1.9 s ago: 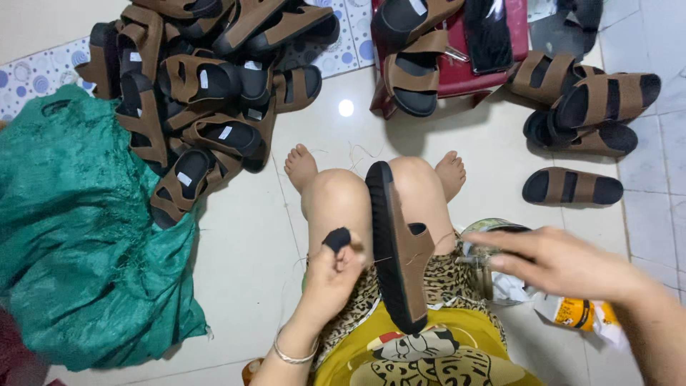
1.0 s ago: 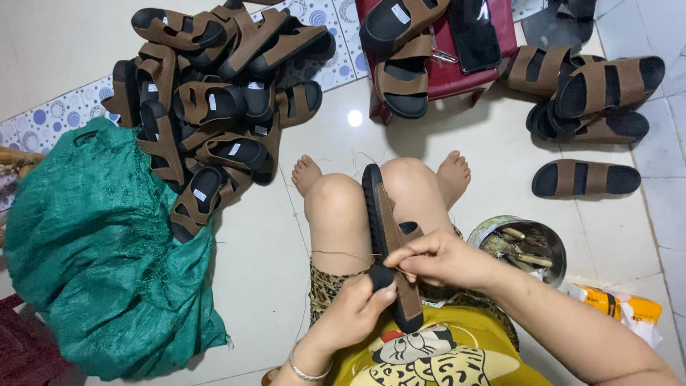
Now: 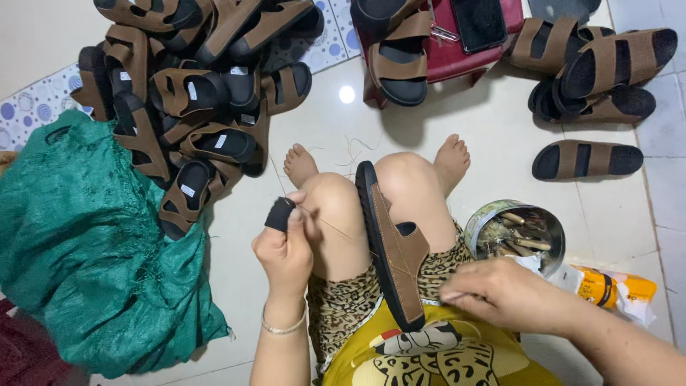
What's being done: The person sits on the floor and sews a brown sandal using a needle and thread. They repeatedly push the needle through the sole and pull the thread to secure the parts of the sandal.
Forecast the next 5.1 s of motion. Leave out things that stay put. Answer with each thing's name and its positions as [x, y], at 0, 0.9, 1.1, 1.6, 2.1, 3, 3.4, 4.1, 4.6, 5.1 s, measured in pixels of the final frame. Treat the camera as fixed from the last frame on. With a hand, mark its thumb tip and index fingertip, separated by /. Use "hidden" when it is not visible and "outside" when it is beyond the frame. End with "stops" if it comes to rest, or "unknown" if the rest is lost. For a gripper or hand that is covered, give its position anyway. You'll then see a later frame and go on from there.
sewing awl needle: [521, 184] [410, 253] [401, 256] [402, 253] [387, 252] [415, 250] [464, 240] [435, 222] [447, 234] [457, 245]
brown sewing thread: [343, 234] [366, 258] [430, 210] [430, 210] [430, 210] [324, 264] [379, 259] [334, 270] [413, 247] [404, 251]
left hand: [297, 213]/[306, 198] [354, 260]/[336, 227] [391, 284]/[366, 220] [395, 280]/[370, 222] [392, 280]/[369, 217] [389, 270]/[382, 241] [353, 266]/[349, 246] [410, 267]/[400, 280] [353, 269]/[352, 240] [360, 273]/[383, 265]
right hand: [445, 300]/[444, 303] [438, 267]/[401, 242] [431, 268]/[400, 251] [449, 274]/[404, 249] [392, 251]/[392, 238] [430, 259]/[404, 231] [468, 249]/[444, 233] [424, 235]/[423, 250] [471, 200]/[475, 208] [445, 247]/[431, 224]

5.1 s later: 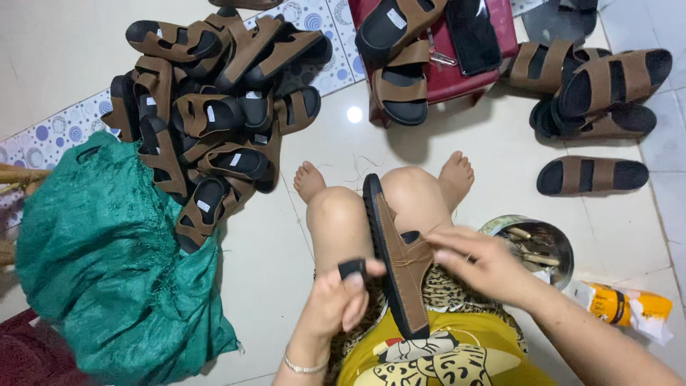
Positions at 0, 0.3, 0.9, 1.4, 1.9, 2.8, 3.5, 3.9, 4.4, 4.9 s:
sewing awl needle: [456, 255] [440, 306] [478, 192] [413, 255] [399, 254] [399, 252] [438, 248] [424, 224] [509, 186] [586, 153]
brown sewing thread: [405, 261] [348, 238] [346, 238] [412, 205] [412, 205] [374, 264] [358, 247] [338, 252] [325, 277] [409, 245]
left hand: [362, 281]/[385, 274] [309, 219]/[313, 206] [267, 212]/[272, 216] [391, 282]/[367, 222] [393, 281]/[370, 222] [354, 267]/[360, 268] [335, 245]/[323, 228] [406, 254]/[395, 275] [366, 299]/[368, 313] [350, 274]/[357, 270]
right hand: [444, 257]/[431, 235] [442, 308]/[449, 313] [461, 195]/[455, 188] [432, 266]/[406, 250] [423, 268]/[401, 249] [402, 262]/[396, 236] [421, 258]/[414, 250] [405, 230]/[409, 245] [388, 270]/[377, 270] [559, 154]/[556, 138]

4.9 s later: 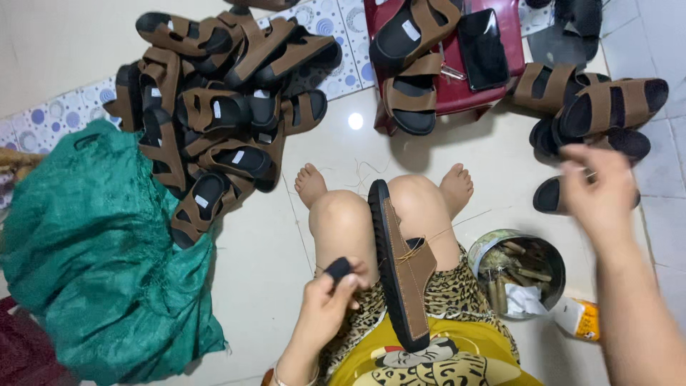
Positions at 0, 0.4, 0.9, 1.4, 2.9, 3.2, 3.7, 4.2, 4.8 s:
sewing awl needle: [587, 172] [445, 269] hidden hidden [410, 252] [410, 251] [441, 239] [430, 230] [574, 193]
brown sewing thread: [412, 252] [407, 266] [353, 241] [354, 245] [386, 262] [331, 265] [373, 250] [336, 282] [408, 251]
left hand: [354, 278]/[361, 274] [361, 253]/[374, 260] [299, 191]/[316, 191] [321, 242]/[320, 222] [366, 279]/[376, 274] [387, 266]/[392, 251] [359, 264]/[352, 246] [412, 276]/[406, 287] [375, 286]/[370, 314]
right hand: [562, 171]/[559, 155] [440, 278]/[439, 269] [425, 222]/[428, 260] [455, 245]/[438, 222] [412, 259]/[407, 233] [423, 261]/[406, 238] [421, 247]/[414, 252] [418, 239]/[411, 252] [564, 157]/[563, 152]

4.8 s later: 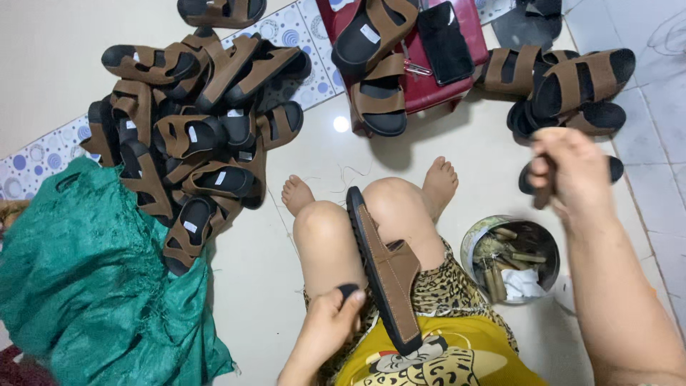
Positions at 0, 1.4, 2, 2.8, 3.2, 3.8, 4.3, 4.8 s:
sewing awl needle: [544, 182] [418, 260] [403, 244] [384, 250] [383, 248] [382, 248] [386, 249] [415, 233]
brown sewing thread: [391, 255] [329, 239] [324, 245] [405, 221] [405, 221] [359, 256] [314, 264] [346, 251]
left hand: [361, 294]/[358, 322] [247, 200]/[259, 188] [246, 199]/[258, 193] [366, 273]/[346, 223] [374, 274]/[351, 220] [360, 262]/[350, 264] [365, 263]/[361, 252] [323, 253]/[310, 241]
right hand: [531, 147]/[529, 143] [395, 270]/[397, 265] [383, 250]/[382, 261] [411, 262]/[383, 247] [426, 267]/[387, 246] [390, 252]/[376, 225] [400, 255]/[374, 230] [395, 247]/[391, 250]

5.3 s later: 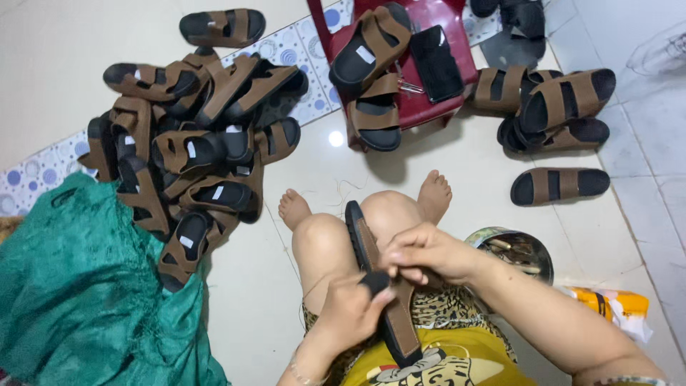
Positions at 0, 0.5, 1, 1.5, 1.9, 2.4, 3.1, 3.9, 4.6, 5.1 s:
sewing awl needle: [463, 220] [511, 197] [405, 263] [400, 258] [395, 253] [388, 254] [378, 256] [366, 254] [447, 224] [398, 280]
brown sewing thread: [318, 283] [376, 262] [364, 259] [316, 232] [317, 240] [318, 244] [383, 215] [383, 215] [384, 230] [325, 260]
left hand: [389, 288]/[374, 298] [338, 294]/[335, 298] [305, 242]/[325, 231] [255, 181]/[270, 180] [255, 188]/[271, 186] [249, 203]/[260, 209] [368, 286]/[344, 233] [366, 276]/[343, 244] [337, 269]/[338, 249] [299, 273]/[294, 256]
right hand: [387, 257]/[380, 266] [503, 158]/[500, 166] [411, 270]/[402, 249] [390, 233]/[380, 258] [385, 260]/[387, 263] [399, 228]/[402, 245] [403, 266]/[376, 253] [375, 257]/[368, 238] [454, 231]/[427, 214] [400, 283]/[417, 279]

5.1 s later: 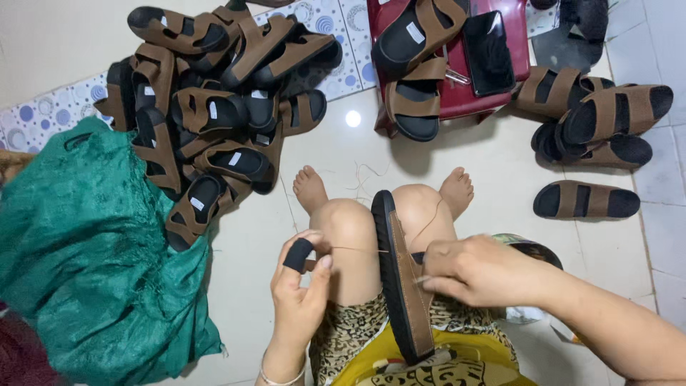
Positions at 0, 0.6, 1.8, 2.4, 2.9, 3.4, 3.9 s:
sewing awl needle: [423, 279] hidden [497, 187] [400, 243] [382, 239] [398, 244] [460, 233]
brown sewing thread: [359, 250] [411, 237] [347, 235] [285, 237] [285, 237] [386, 254] [363, 241]
left hand: [325, 258]/[321, 238] [374, 282]/[359, 298] [271, 185]/[258, 188] [391, 270]/[377, 205] [393, 264]/[370, 215] [373, 249]/[377, 245] [327, 238]/[315, 218]
right hand: [425, 283]/[443, 280] [522, 147]/[525, 146] [487, 197]/[475, 167] [431, 251]/[409, 240] [395, 241]/[394, 229] [410, 253]/[403, 230] [450, 241]/[429, 229]

